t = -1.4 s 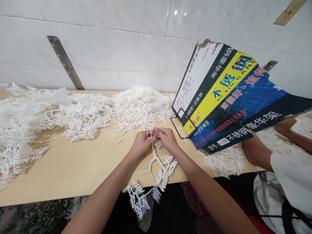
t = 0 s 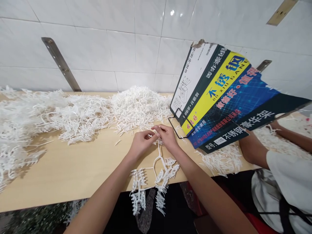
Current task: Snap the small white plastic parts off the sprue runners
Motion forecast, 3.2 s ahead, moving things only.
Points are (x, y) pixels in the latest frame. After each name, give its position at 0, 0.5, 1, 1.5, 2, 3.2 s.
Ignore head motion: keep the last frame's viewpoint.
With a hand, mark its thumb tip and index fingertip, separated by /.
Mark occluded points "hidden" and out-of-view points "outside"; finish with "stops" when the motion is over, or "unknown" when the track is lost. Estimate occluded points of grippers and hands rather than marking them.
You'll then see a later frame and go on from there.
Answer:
left hand: (158, 134)/(157, 138) (152, 135)/(152, 140) (156, 133)/(155, 140) (155, 137)/(151, 143) (154, 136)/(152, 142) (152, 130)/(147, 127)
right hand: (154, 126)/(152, 130) (159, 127)/(153, 125) (152, 129)/(152, 132) (155, 125)/(152, 131) (158, 124)/(152, 127) (147, 131)/(148, 121)

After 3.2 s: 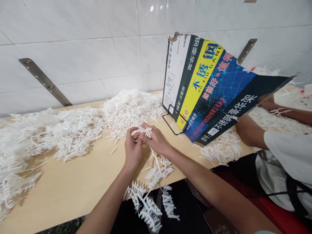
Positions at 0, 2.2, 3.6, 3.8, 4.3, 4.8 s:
white plastic sprue runner with fern-like parts: (154, 179) (153, 176) hidden (159, 176) (135, 174) (141, 165)
left hand: (144, 133)/(139, 130) (147, 135)/(146, 147) unknown
right hand: (140, 135)/(141, 124) (147, 127)/(144, 131) (153, 124)/(150, 128) (149, 129)/(145, 132) (147, 128)/(143, 126) (138, 146)/(140, 146)

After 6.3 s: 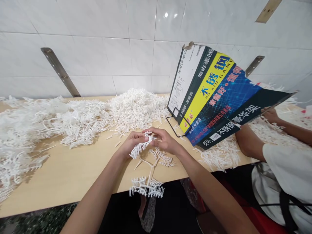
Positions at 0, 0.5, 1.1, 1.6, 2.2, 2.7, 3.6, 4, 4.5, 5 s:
white plastic sprue runner with fern-like parts: (150, 164) (148, 161) (151, 163) (153, 163) (149, 165) (148, 164) (149, 169) (150, 168) (146, 164) (143, 165)
left hand: (149, 139)/(147, 143) (154, 139)/(142, 145) (152, 143)/(151, 139) (152, 134)/(146, 145) (151, 139)/(144, 149) (150, 140)/(143, 148) (150, 144)/(144, 152) (149, 139)/(138, 147) (146, 134)/(137, 144) (150, 134)/(149, 141)
right hand: (149, 144)/(142, 133) (150, 138)/(150, 136) (149, 137)/(150, 135) (153, 133)/(151, 129) (147, 148)/(142, 136) (146, 145)/(146, 142) (146, 147)/(156, 149) (148, 141)/(153, 143) (155, 127)/(158, 136) (154, 127)/(155, 134)

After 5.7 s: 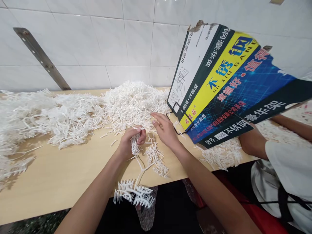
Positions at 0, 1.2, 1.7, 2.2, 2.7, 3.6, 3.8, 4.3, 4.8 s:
left hand: (142, 130)/(142, 137) (130, 122)/(139, 122) (149, 130)/(148, 137) (151, 134)/(149, 137) (149, 131)/(144, 137) (148, 131)/(144, 137) (146, 132)/(143, 137) (147, 134)/(143, 139) (148, 137)/(142, 142)
right hand: (154, 121)/(150, 117) (152, 134)/(145, 142) (147, 131)/(151, 137) (148, 130)/(145, 126) (146, 133)/(148, 135) (146, 136)/(148, 137) (146, 136)/(147, 131) (145, 137)/(143, 134) (147, 138)/(153, 143)

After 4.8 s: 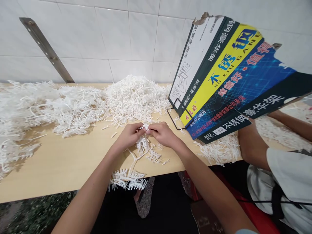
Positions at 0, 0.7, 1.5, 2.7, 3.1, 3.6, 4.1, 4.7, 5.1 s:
white plastic sprue runner with fern-like parts: (136, 159) (141, 167) (138, 162) (138, 163) (139, 164) (140, 157) (137, 162) (139, 157) (140, 156)
left hand: (148, 130)/(142, 135) (145, 139)/(139, 142) (151, 129)/(144, 133) (150, 128)/(143, 134) (150, 135)/(144, 138) (146, 118)/(142, 125) (144, 123)/(141, 129) (143, 118)/(138, 127) (144, 119)/(138, 128)
right hand: (147, 131)/(153, 136) (155, 137)/(156, 142) (148, 122)/(151, 128) (153, 119)/(150, 117) (152, 119)/(151, 125) (144, 125)/(146, 130) (151, 122)/(154, 130) (143, 125)/(144, 132) (142, 126)/(145, 132)

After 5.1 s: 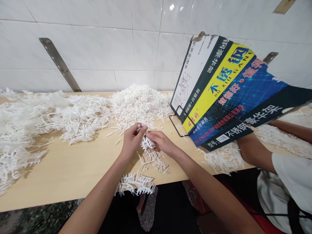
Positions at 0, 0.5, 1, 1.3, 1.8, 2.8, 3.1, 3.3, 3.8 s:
white plastic sprue runner with fern-like parts: (144, 164) (144, 163) (149, 167) (148, 167) (148, 166) (146, 170) (147, 171) (146, 170) (145, 168)
left hand: (148, 127)/(142, 135) (147, 127)/(140, 137) (154, 134)/(155, 138) (159, 140)/(153, 145) (149, 130)/(144, 137) (156, 137)/(152, 144) (154, 138)/(149, 145) (150, 137)/(145, 143) (152, 134)/(151, 139)
right hand: (145, 133)/(148, 140) (146, 128)/(147, 138) (152, 127)/(159, 138) (152, 127)/(160, 138) (151, 137)/(150, 122) (151, 127)/(156, 139) (153, 128)/(155, 140) (158, 125)/(162, 139) (156, 124)/(155, 132)

